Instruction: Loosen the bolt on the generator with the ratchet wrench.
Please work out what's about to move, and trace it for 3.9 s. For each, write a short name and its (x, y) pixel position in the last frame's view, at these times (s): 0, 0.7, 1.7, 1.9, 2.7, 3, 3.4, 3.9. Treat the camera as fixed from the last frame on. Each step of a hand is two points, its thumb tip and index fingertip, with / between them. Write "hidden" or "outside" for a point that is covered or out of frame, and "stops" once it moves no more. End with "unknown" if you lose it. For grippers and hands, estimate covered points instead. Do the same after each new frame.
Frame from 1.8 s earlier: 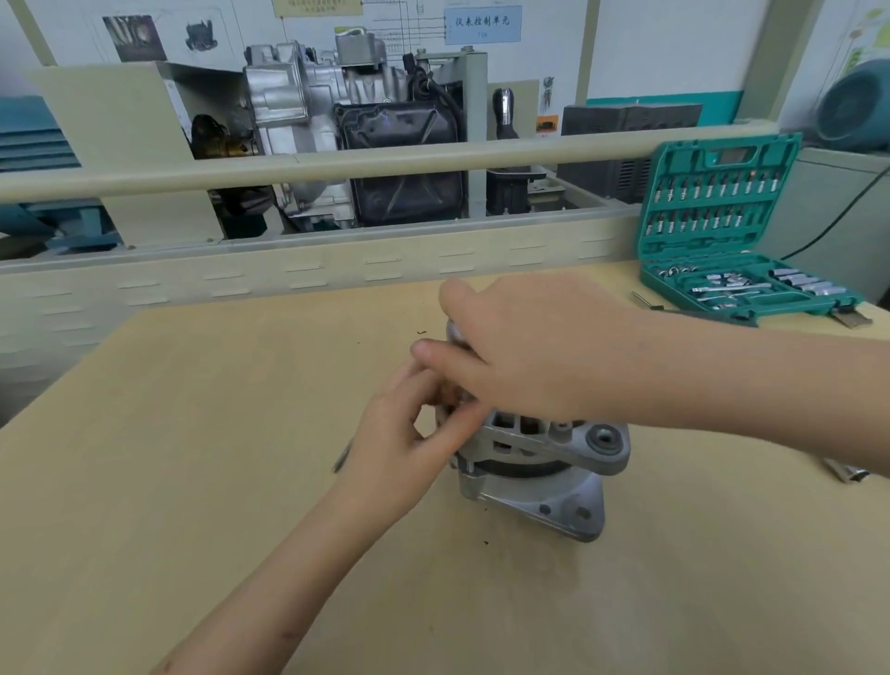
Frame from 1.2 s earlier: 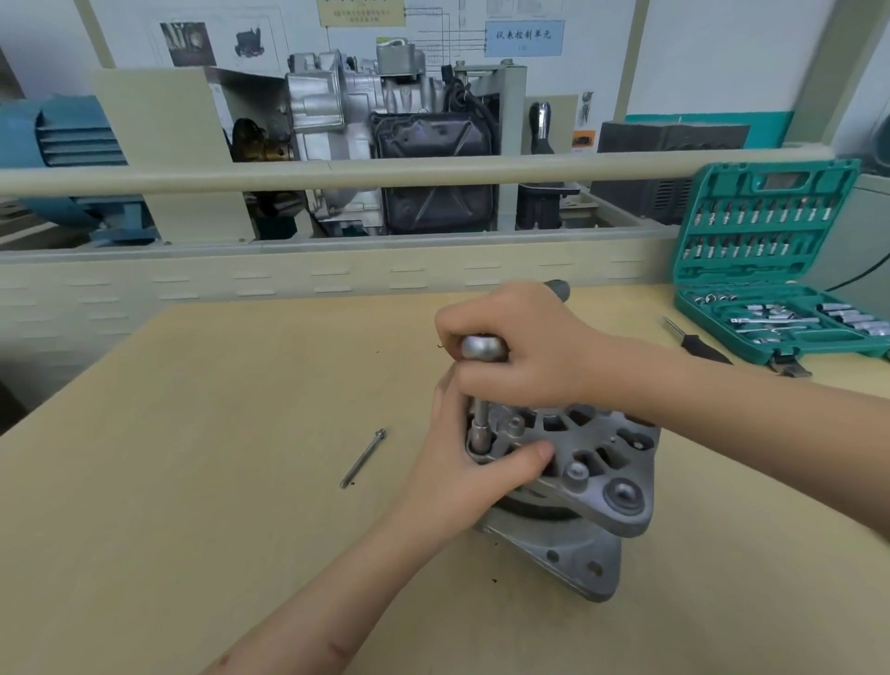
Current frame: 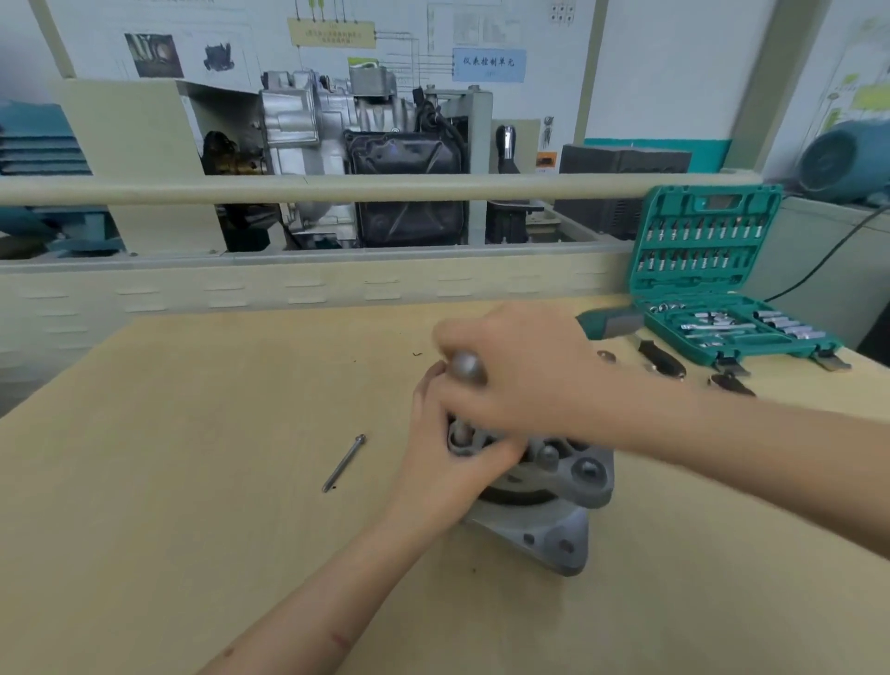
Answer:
silver generator (alternator): (528, 466) (528, 465) (523, 454) stops
ratchet wrench with green and black handle: (535, 344) (526, 337) (514, 342) (514, 330) (504, 332) (535, 342) (493, 327) (495, 330)
left hand: (524, 447)/(491, 380) (532, 436)/(498, 377) (481, 436)/(464, 437) (482, 437)/(454, 434) (471, 429)/(459, 427) (462, 424)/(453, 429) (468, 424)/(471, 420) (469, 425)/(469, 419)
right hand: (436, 375)/(473, 370) (422, 371)/(446, 365) (442, 388)/(468, 365) (446, 380)/(429, 354) (443, 367)/(458, 345) (439, 383)/(483, 345) (446, 370)/(437, 351) (437, 373)/(447, 350)

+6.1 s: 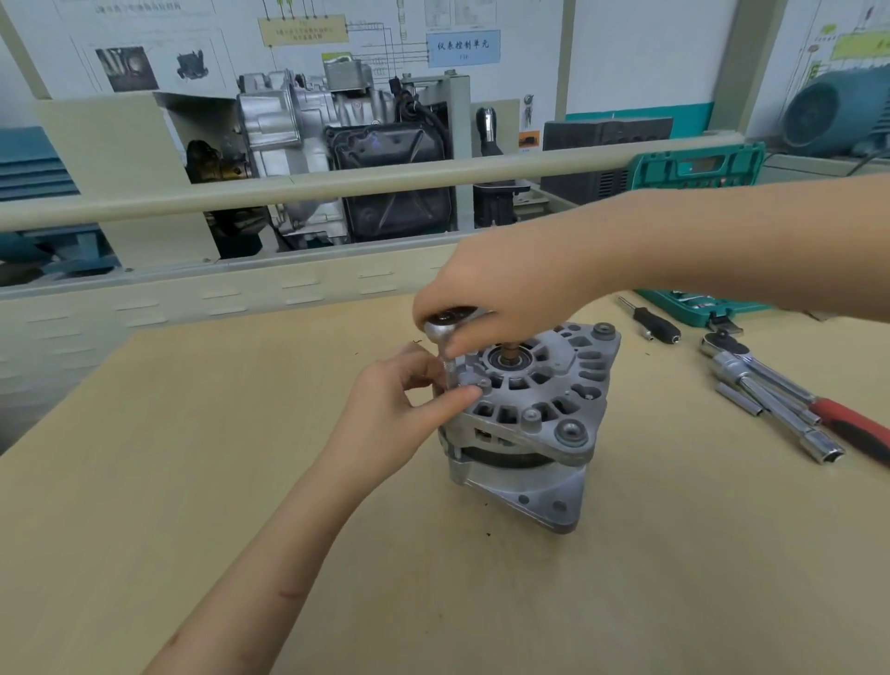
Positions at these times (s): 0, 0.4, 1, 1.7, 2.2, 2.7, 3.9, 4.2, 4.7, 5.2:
ratchet wrench with green and black handle: (484, 309) (568, 366) (568, 330) (478, 306) (567, 358) (518, 306) (683, 301) (720, 303) (689, 325) (583, 310)
left hand: (471, 387)/(459, 390) (471, 391)/(454, 396) (473, 390)/(452, 399) (465, 391)/(465, 396) (473, 387)/(454, 392) (481, 418)/(466, 389) (457, 409)/(457, 361) (461, 416)/(449, 366) (437, 349)/(435, 342) (474, 360)/(497, 372)
right hand: (408, 339)/(442, 322) (411, 347)/(447, 325) (427, 342)/(446, 323) (417, 344)/(408, 333) (409, 349)/(439, 333) (463, 333)/(453, 334) (601, 313)/(587, 317) (646, 321)/(620, 330) (575, 348)/(580, 339) (497, 351)/(511, 337)

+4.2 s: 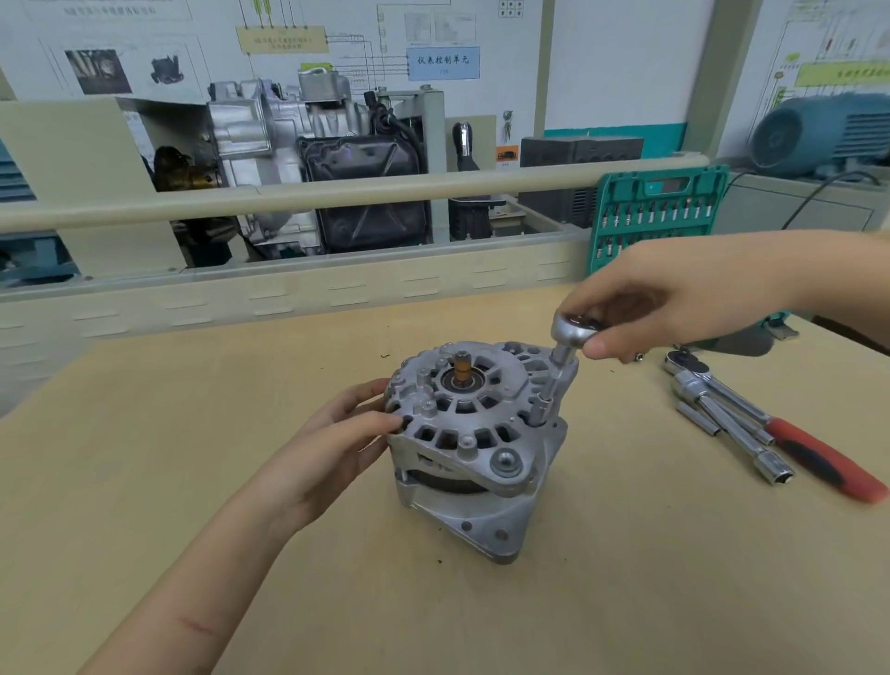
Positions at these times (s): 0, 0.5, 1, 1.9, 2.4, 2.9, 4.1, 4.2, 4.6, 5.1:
ratchet wrench with green and black handle: (654, 334) (626, 354) (526, 336) (473, 324) (472, 327) (555, 361) (478, 329) (463, 329) (485, 334) (544, 346)
left hand: (409, 440)/(404, 386) (390, 369)/(389, 362) (423, 382)/(444, 396) (447, 432)/(451, 424) (449, 438)/(458, 416) (450, 433)/(431, 438) (450, 430)/(449, 423) (447, 433)/(453, 423) (457, 429)/(439, 433) (465, 439)/(436, 430)
right hand: (582, 351)/(561, 357) (510, 377)/(526, 364) (436, 378)/(456, 362) (432, 380)/(427, 371) (419, 375)/(437, 362) (411, 380)/(420, 358) (425, 370)/(437, 358) (420, 373)/(433, 360) (416, 376)/(447, 364) (409, 361)/(450, 349)

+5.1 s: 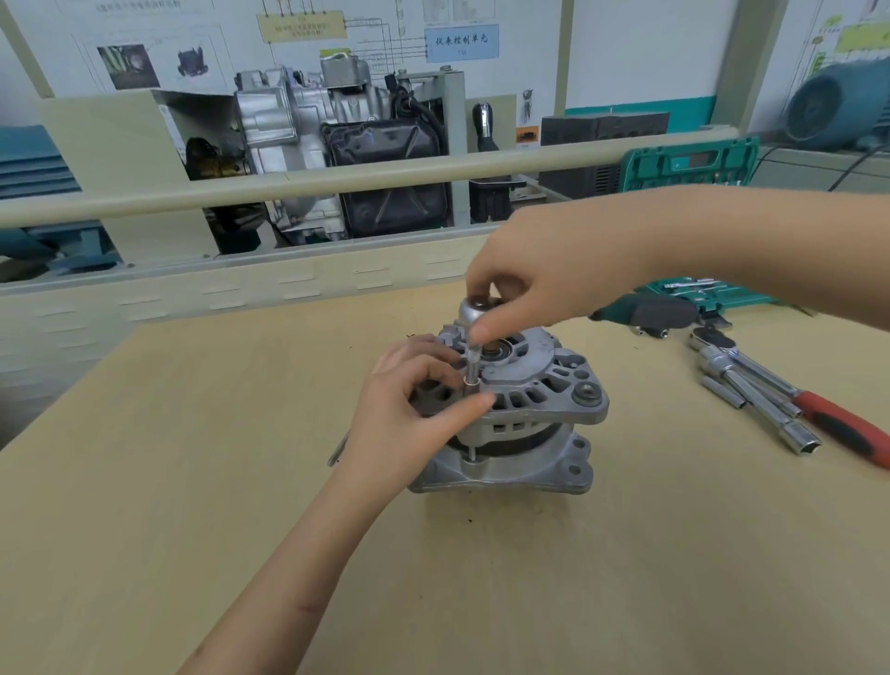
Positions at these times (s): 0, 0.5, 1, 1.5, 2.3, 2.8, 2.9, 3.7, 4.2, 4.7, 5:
ratchet wrench with green and black handle: (573, 310) (660, 280) (688, 313) (589, 288) (654, 360) (667, 309) (662, 307) (575, 291) (550, 306) (622, 334) (552, 312)
left hand: (497, 400)/(470, 393) (483, 419)/(479, 400) (417, 349)/(419, 335) (530, 368)/(532, 352) (547, 394)/(542, 387) (553, 395)/(553, 381) (558, 394)/(550, 359) (539, 426)/(535, 377) (511, 402)/(526, 386) (504, 403)/(518, 390) (508, 429)/(528, 382)
right hand: (446, 324)/(482, 317) (559, 236)/(556, 269) (587, 304)/(562, 315) (535, 343)/(522, 345) (491, 324)/(573, 326) (521, 341)/(532, 328) (520, 338)/(540, 331) (483, 311)/(485, 324) (472, 328)/(481, 330) (454, 333)/(533, 331) (477, 338)/(525, 327)

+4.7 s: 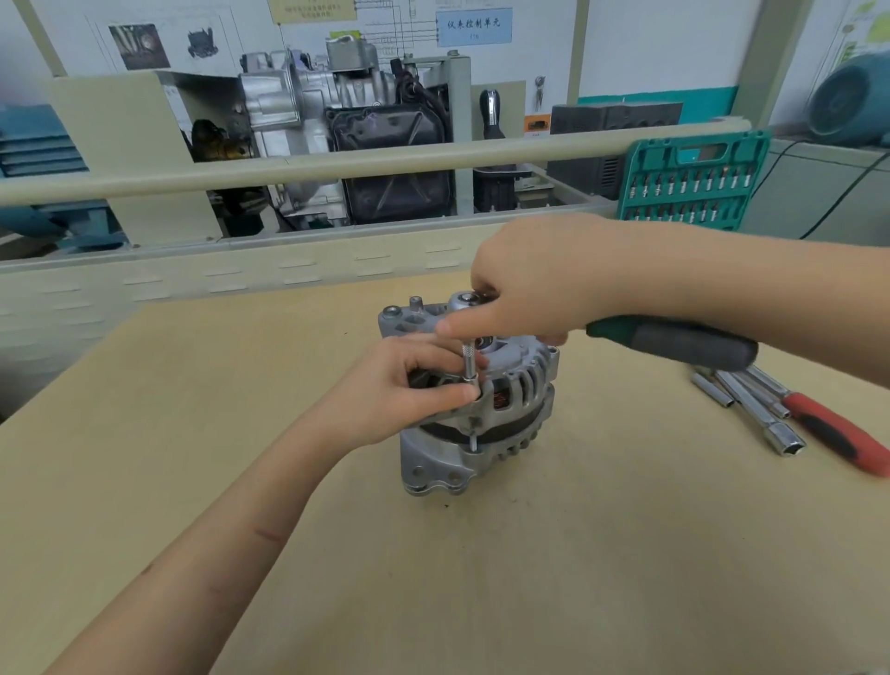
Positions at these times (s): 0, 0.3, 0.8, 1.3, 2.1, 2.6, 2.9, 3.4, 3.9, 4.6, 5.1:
ratchet wrench with green and black handle: (591, 327) (522, 302) (506, 282) (575, 388) (483, 271) (498, 291) (495, 302) (499, 288) (469, 284) (470, 290) (516, 298)
left hand: (477, 392)/(491, 379) (480, 417)/(500, 372) (471, 413)/(494, 381) (471, 412)/(483, 391) (466, 410)/(483, 380) (472, 415)/(483, 391) (471, 392)/(483, 385) (461, 397)/(480, 374) (461, 392)/(479, 377) (459, 397)/(468, 383) (461, 395)/(465, 393)
right hand: (426, 320)/(506, 321) (444, 326)/(498, 317) (416, 310)/(460, 306) (414, 338)/(504, 329) (381, 281)/(435, 305) (453, 322)/(420, 316) (414, 319)/(490, 312) (446, 314)/(426, 319) (382, 266)/(434, 312) (428, 333)/(422, 324) (406, 341)/(443, 305)

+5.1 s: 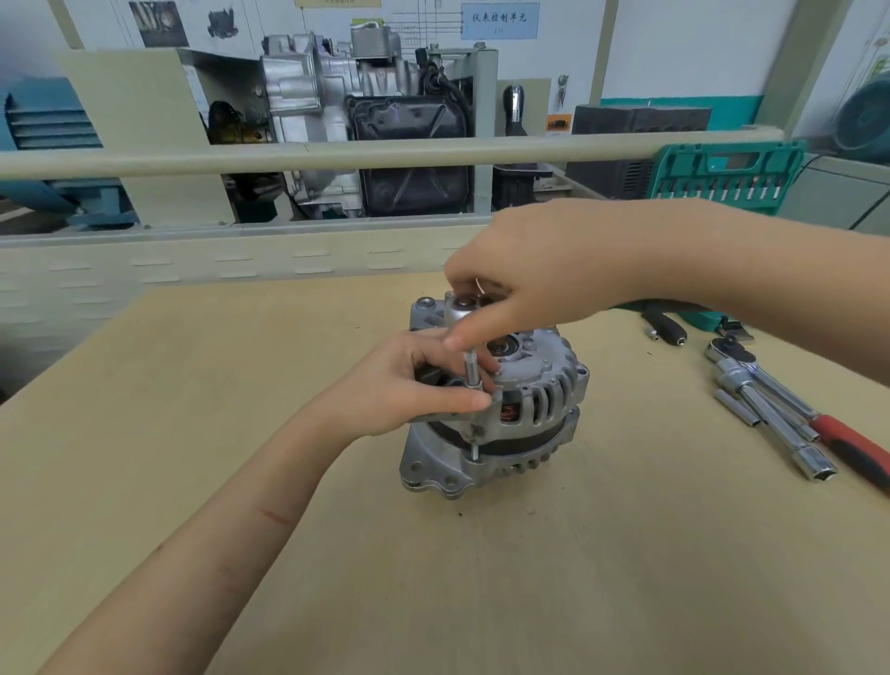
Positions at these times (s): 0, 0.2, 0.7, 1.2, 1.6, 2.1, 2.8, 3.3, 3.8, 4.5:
ratchet wrench with green and black handle: (556, 303) (493, 285) (626, 210) (638, 230) (590, 265) (608, 278) (538, 287) (548, 289) (521, 306) (549, 307)
left hand: (488, 403)/(491, 399) (488, 403)/(479, 397) (558, 459)/(560, 366) (379, 366)/(413, 357) (411, 423)/(432, 454) (424, 336)/(472, 335) (486, 456)/(453, 386) (487, 458)/(456, 384) stops
right hand: (439, 344)/(473, 307) (459, 339)/(435, 323) (550, 178)/(526, 200) (546, 191)/(542, 204) (505, 232)/(487, 238) (513, 256)/(493, 262) (465, 289)/(452, 305) (474, 300)/(457, 312) (450, 331)/(420, 333) (449, 334)/(468, 342)

